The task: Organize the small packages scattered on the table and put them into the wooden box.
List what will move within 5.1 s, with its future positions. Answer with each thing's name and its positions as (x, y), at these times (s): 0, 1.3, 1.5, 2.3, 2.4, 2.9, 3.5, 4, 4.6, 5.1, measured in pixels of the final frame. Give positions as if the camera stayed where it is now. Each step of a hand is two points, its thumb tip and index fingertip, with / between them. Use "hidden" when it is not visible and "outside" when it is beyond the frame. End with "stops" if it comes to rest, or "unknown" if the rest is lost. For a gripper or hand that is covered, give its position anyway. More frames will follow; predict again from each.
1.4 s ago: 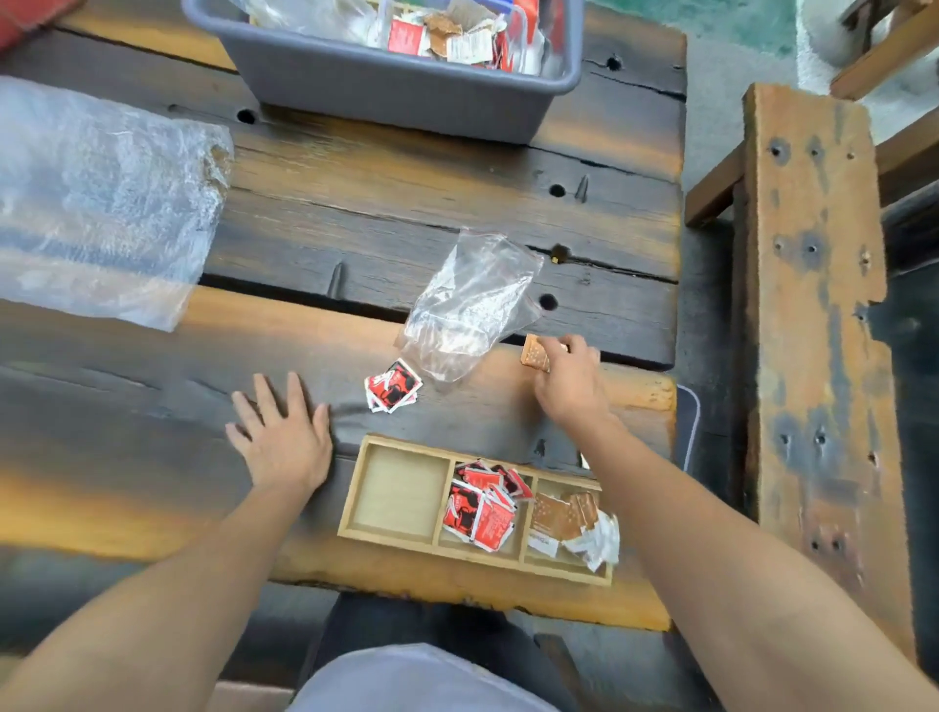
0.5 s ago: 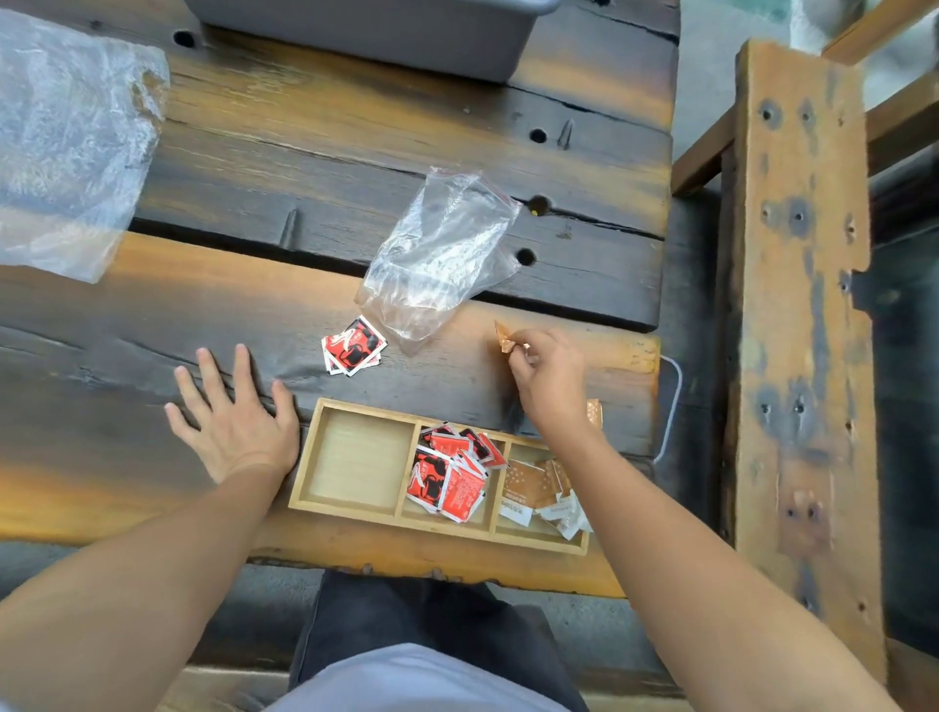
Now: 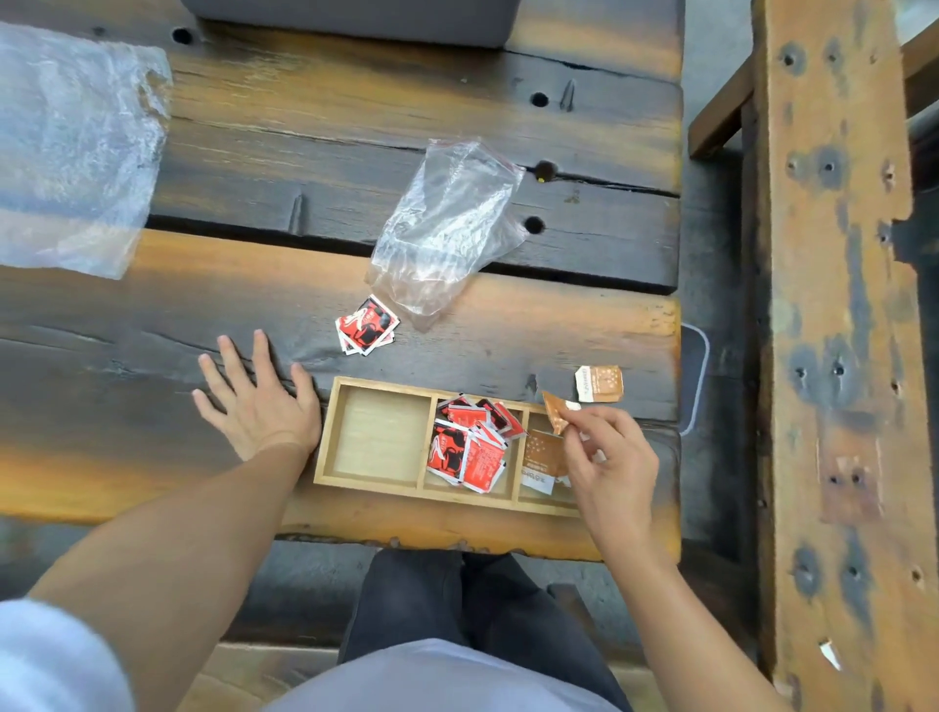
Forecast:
brown sugar packet: (556, 411) (547, 441) (547, 441) (547, 441) (547, 441) hidden hidden hidden hidden hidden
brown sugar packet: (599, 383) (591, 377) (587, 383) (577, 463) (572, 470) (554, 465) (544, 464) stops
red and black packet: (367, 323) (367, 323) (367, 323) (367, 323) (367, 323) (367, 323) (367, 323) (361, 329) (362, 319) (434, 377)
right hand: (572, 430)/(562, 413) (582, 386)/(588, 353) (594, 390)/(592, 357) (571, 462)/(573, 451) (567, 470)/(566, 459) (567, 461)/(563, 449) (480, 372)/(471, 368) (381, 329)/(351, 312) (360, 322)/(364, 320) (444, 370)/(445, 371)

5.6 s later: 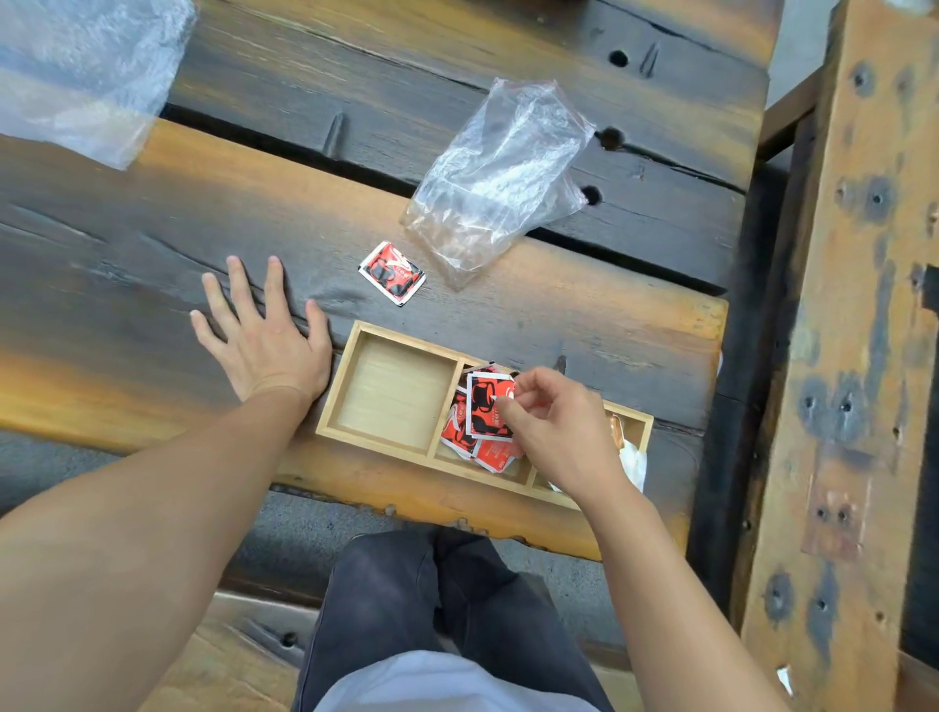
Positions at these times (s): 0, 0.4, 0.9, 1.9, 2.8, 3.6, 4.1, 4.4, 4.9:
red and black packet: (491, 404) (474, 425) (466, 421) hidden (462, 422) (462, 422) (462, 422) (462, 422) hidden
red and black packet: (392, 273) (392, 273) (392, 273) (383, 266) (435, 296) (505, 421) (493, 448) (491, 442) (482, 438)
right hand: (503, 398)/(510, 407) (481, 418)/(489, 423) (480, 403)/(481, 402) (394, 271)/(401, 254) (438, 278)/(443, 292) (518, 404)/(524, 424) (506, 431)/(513, 454) (506, 426)/(513, 452) (505, 422)/(511, 433)

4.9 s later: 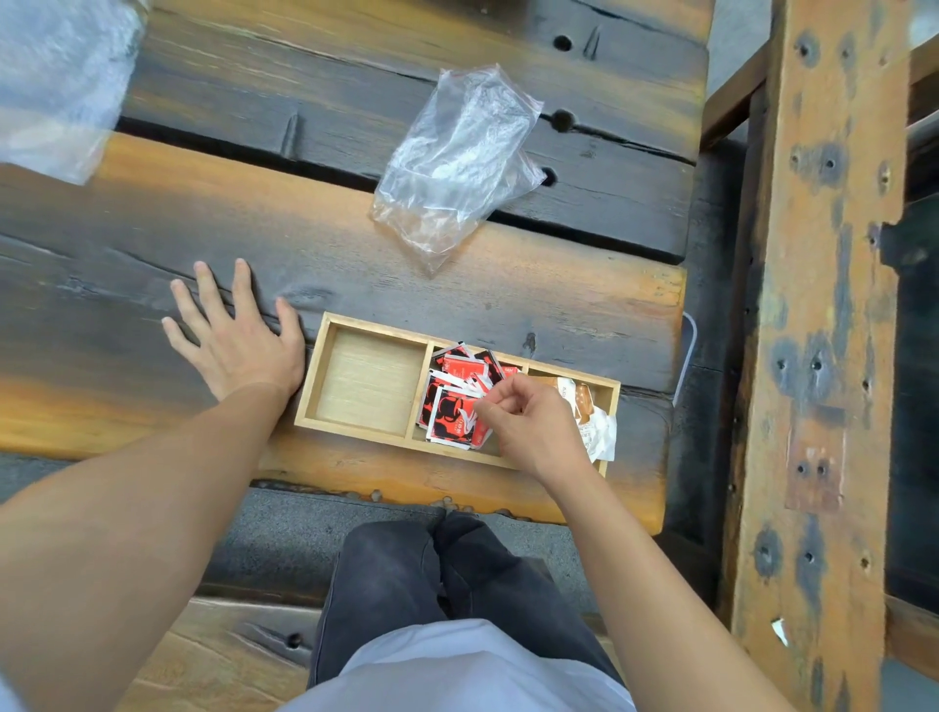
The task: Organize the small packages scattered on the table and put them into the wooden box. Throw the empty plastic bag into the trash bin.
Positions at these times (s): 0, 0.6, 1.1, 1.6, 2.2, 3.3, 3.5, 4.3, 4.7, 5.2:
small clear plastic bag: (456, 163) (456, 163) (456, 167) (452, 196) (569, 236) (671, 367) (649, 373) (621, 356) stops
left hand: (278, 303)/(238, 268) (277, 303)/(237, 269) (354, 217)/(364, 205) (416, 182)/(390, 178) (596, 245)/(594, 233) (703, 350)/(691, 351) (676, 348)/(663, 349) (660, 350)/(644, 350) (723, 321)/(703, 324) (549, 214)/(534, 223)
right hand: (477, 399)/(483, 408) (465, 353)/(471, 368) (447, 223)/(458, 225) (453, 200)/(457, 192) (630, 256)/(631, 241) (712, 383)/(716, 384) (681, 381)/(683, 381) (684, 384)/(681, 389) (727, 337)/(723, 343) (593, 247)/(584, 248)

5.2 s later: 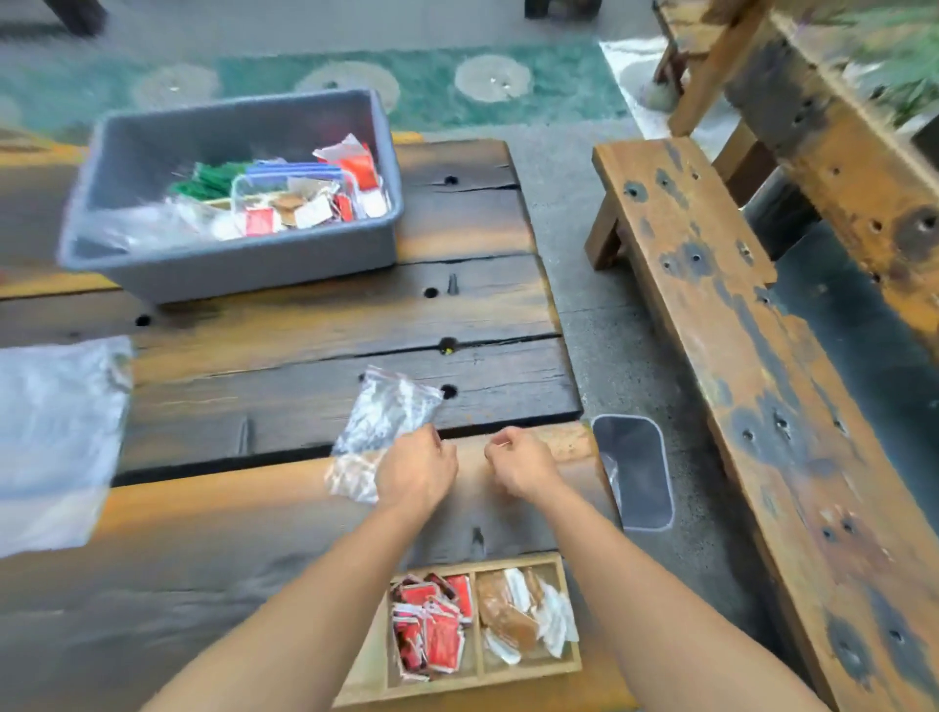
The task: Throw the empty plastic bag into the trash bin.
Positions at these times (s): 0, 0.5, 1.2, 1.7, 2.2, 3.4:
small clear plastic bag: (379, 432) (383, 429) (410, 436) (503, 455) (618, 513) (663, 493)
left hand: (442, 441)/(437, 447) (341, 447)/(330, 447) (397, 455)/(387, 469) (487, 480)/(466, 493) (589, 511)/(579, 531) (661, 468)/(654, 480)
right hand: (486, 450)/(483, 450) (396, 462)/(413, 451) (424, 461)/(423, 462) (518, 494)/(522, 496) (635, 546)/(650, 554) (677, 512)/(675, 510)

